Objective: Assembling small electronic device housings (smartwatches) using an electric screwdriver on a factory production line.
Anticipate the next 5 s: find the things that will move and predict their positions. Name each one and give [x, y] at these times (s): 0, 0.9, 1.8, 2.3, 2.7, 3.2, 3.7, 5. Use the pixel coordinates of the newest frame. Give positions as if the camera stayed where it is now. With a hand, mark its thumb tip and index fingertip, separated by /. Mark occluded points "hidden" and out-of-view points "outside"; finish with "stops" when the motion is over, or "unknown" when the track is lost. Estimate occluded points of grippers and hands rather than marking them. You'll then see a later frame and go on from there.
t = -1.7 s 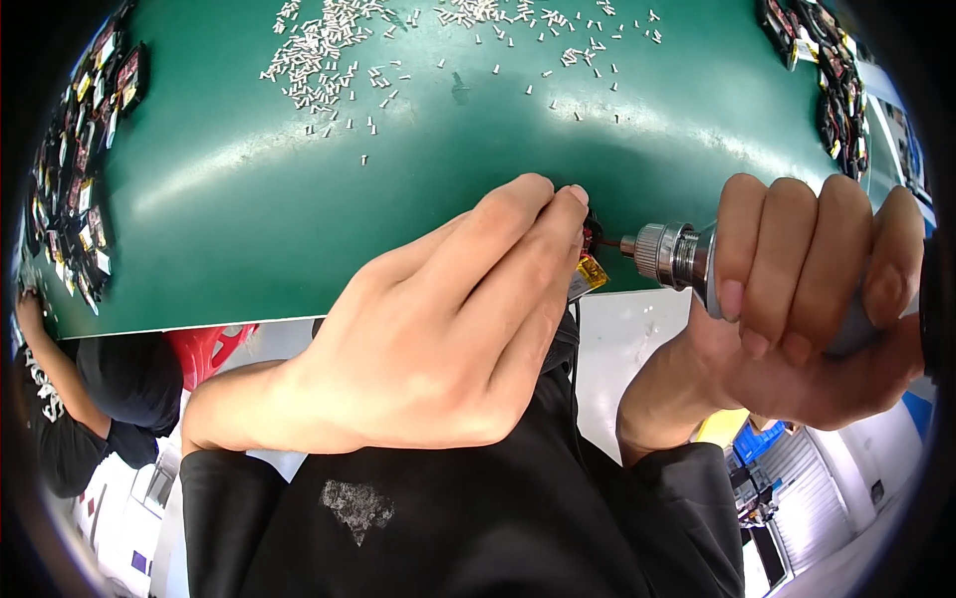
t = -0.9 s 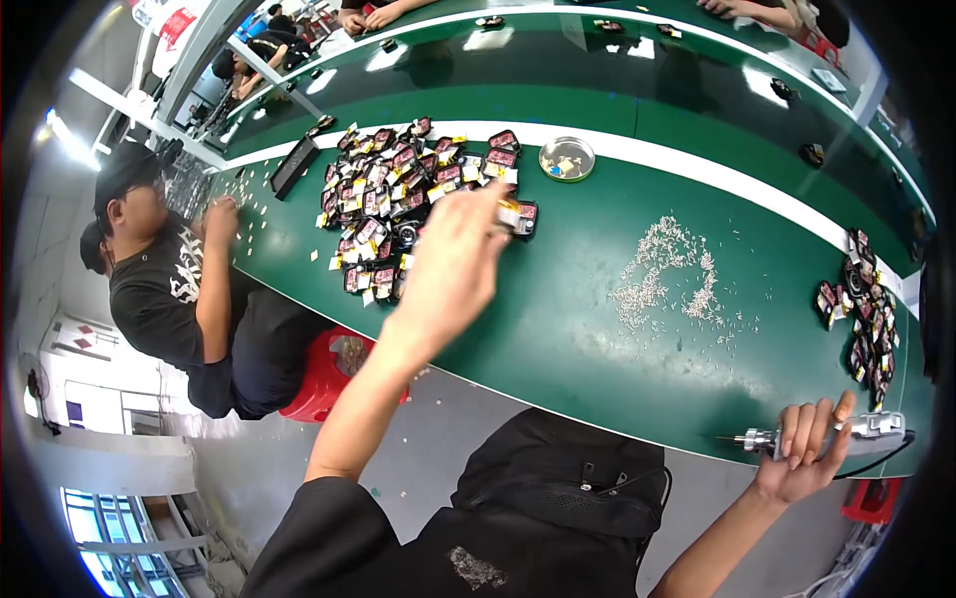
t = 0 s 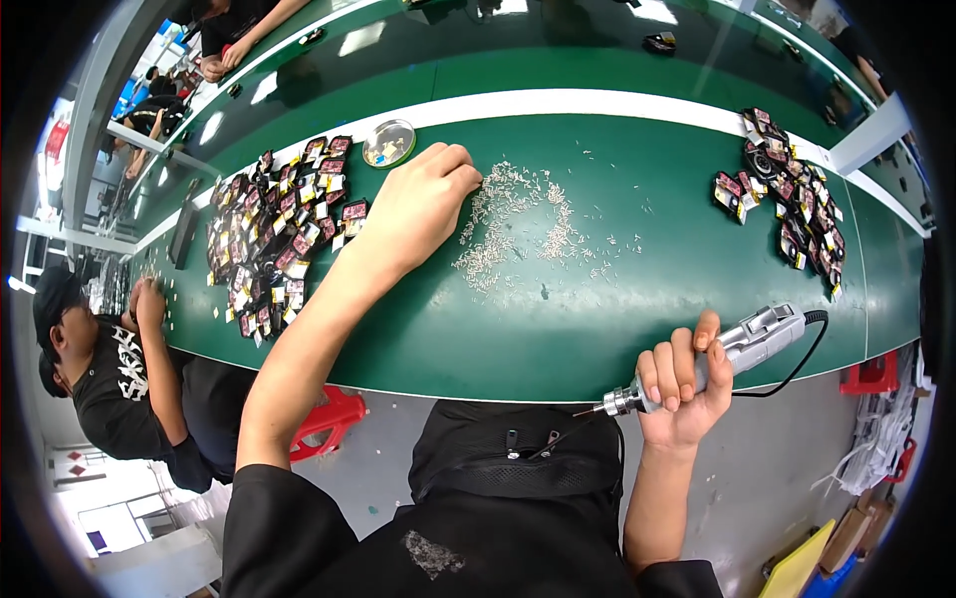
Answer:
silver electric screwdriver: [714, 357] [715, 361] [710, 364] [706, 380] [687, 403] [688, 403] [700, 403] [736, 362]
black watch housing with circuit board: [659, 42] [659, 42] [659, 42] hidden hidden hidden hidden [545, 27]
tiny silver screw: hidden hidden hidden hidden [538, 414] [539, 414] [569, 412] [595, 385]
left hand: [471, 189]/[475, 180] [457, 179]/[451, 181] [468, 168]/[465, 162] [503, 353]/[502, 357] [529, 406]/[538, 416] [540, 398]/[537, 425] [564, 405]/[564, 415] [536, 46]/[527, 31]
right hand: [720, 339]/[705, 346] [720, 339]/[706, 344] [726, 338]/[713, 342] [743, 339]/[726, 338] [760, 370]/[738, 365] [760, 371]/[739, 370] [767, 374]/[746, 373] [735, 344]/[723, 347]

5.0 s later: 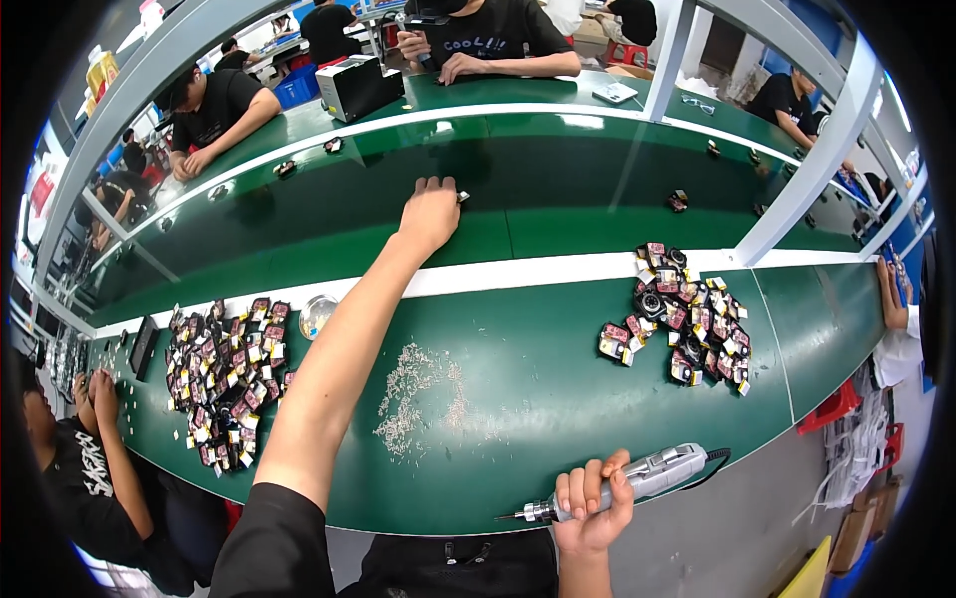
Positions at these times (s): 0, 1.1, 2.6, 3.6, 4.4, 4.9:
silver electric screwdriver: [624, 483] [539, 536] [551, 482] [612, 483] [607, 506] [592, 522]
black watch housing with circuit board: [457, 197] [492, 493] [502, 497] hidden hidden hidden
left hand: [454, 205]/[447, 189] [471, 512]/[487, 486] [474, 517]/[492, 492] [380, 359]/[382, 342] [448, 501]/[445, 499] [458, 522]/[464, 531]
right hand: [621, 470]/[611, 474] [518, 529]/[514, 525] [568, 472]/[551, 474] [623, 464]/[606, 473] [657, 472]/[632, 483] [647, 499]/[622, 503]

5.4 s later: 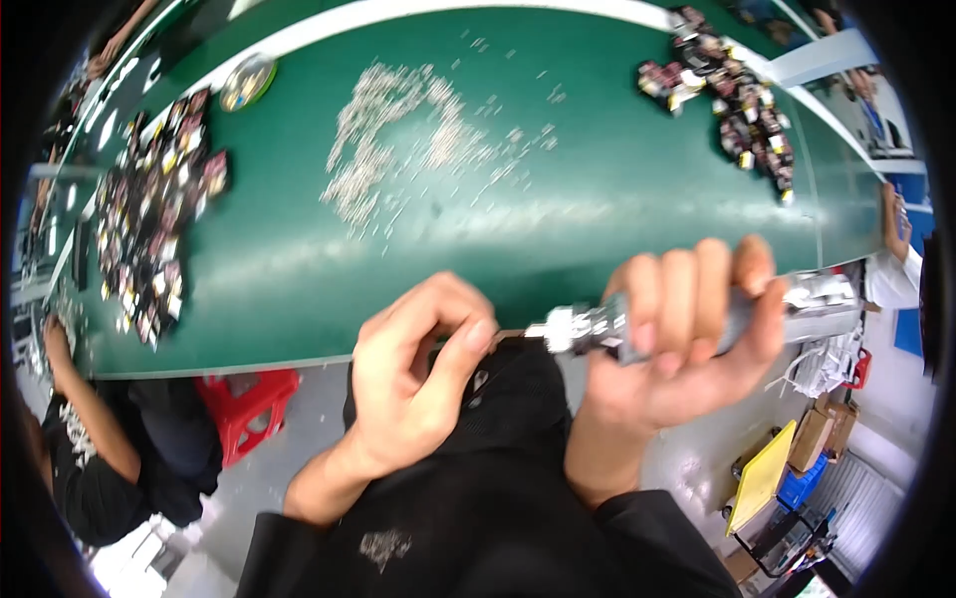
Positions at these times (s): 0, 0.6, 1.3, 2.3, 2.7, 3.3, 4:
silver electric screwdriver: [710, 318] [743, 295] [720, 300] [656, 339] [677, 329] [742, 273] [722, 253]
black watch housing with circuit board: outside outside outside [636, 260] [636, 271] [625, 265] [596, 270]
tiny silver screw: [527, 321] [583, 296] [572, 324] hidden hidden [619, 269] hidden
left hand: [484, 322]/[480, 336] [564, 168]/[565, 149] outside [562, 273]/[593, 244] [555, 303]/[594, 266] [539, 308]/[586, 272] [559, 325]/[582, 277]
right hand: [786, 278]/[760, 277] [763, 266]/[748, 273] [730, 276]/[714, 284] [652, 317]/[640, 324] [682, 311]/[666, 317] [797, 246]/[765, 232] [752, 219]/[735, 224]

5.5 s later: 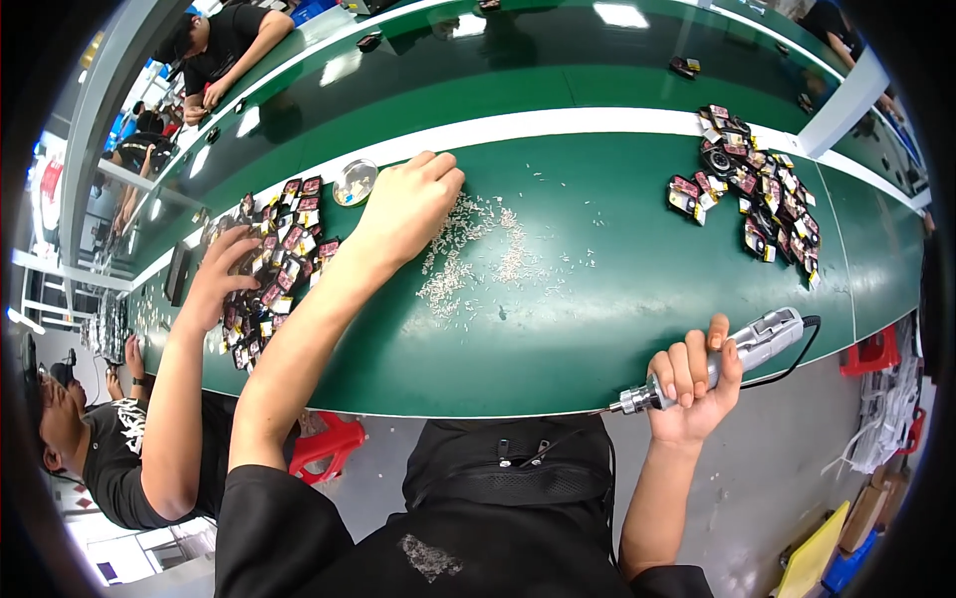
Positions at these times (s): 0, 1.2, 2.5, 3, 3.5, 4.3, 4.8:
silver electric screwdriver: [720, 363] [679, 416] [710, 398] [767, 414] [702, 415] [692, 417] [719, 422]
black watch housing with circuit board: [684, 194] [684, 194] [684, 194] [685, 201] [662, 319] [655, 371] [705, 252]
tiny silver screw: hidden [527, 419] [574, 404] [629, 414] [581, 441] [588, 441] [592, 440]
left hand: [449, 188]/[450, 181] [511, 394]/[524, 410] [566, 402]/[561, 407] [672, 206]/[679, 189] [641, 322]/[661, 301] [614, 382]/[642, 357] [679, 255]/[694, 234]
right hand: [733, 338]/[719, 345] [754, 386]/[729, 386] [770, 373]/[745, 373] [791, 392]/[779, 396] [707, 395]/[698, 397] [687, 400]/[674, 399] [714, 403]/[708, 403]

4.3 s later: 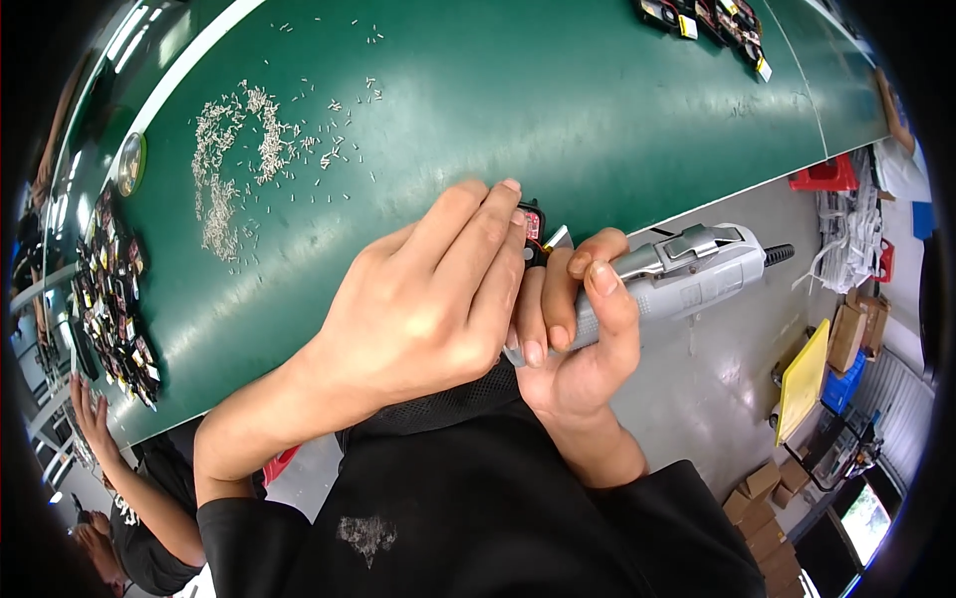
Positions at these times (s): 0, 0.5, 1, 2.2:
silver electric screwdriver: [620, 296] [670, 296] [690, 312] [635, 295]
black watch housing with circuit board: [530, 233] [567, 26] stops
black watch housing with circuit board: outside outside outside [467, 183]
tiny silver screw: [457, 369] [465, 365] [482, 385] [457, 380]
left hand: [479, 262]/[506, 213] [533, 49]/[550, 15] outside [407, 228]/[414, 213]
right hand: [603, 268]/[582, 270] [653, 266]/[644, 267] [675, 282]/[658, 289] [632, 260]/[619, 266]

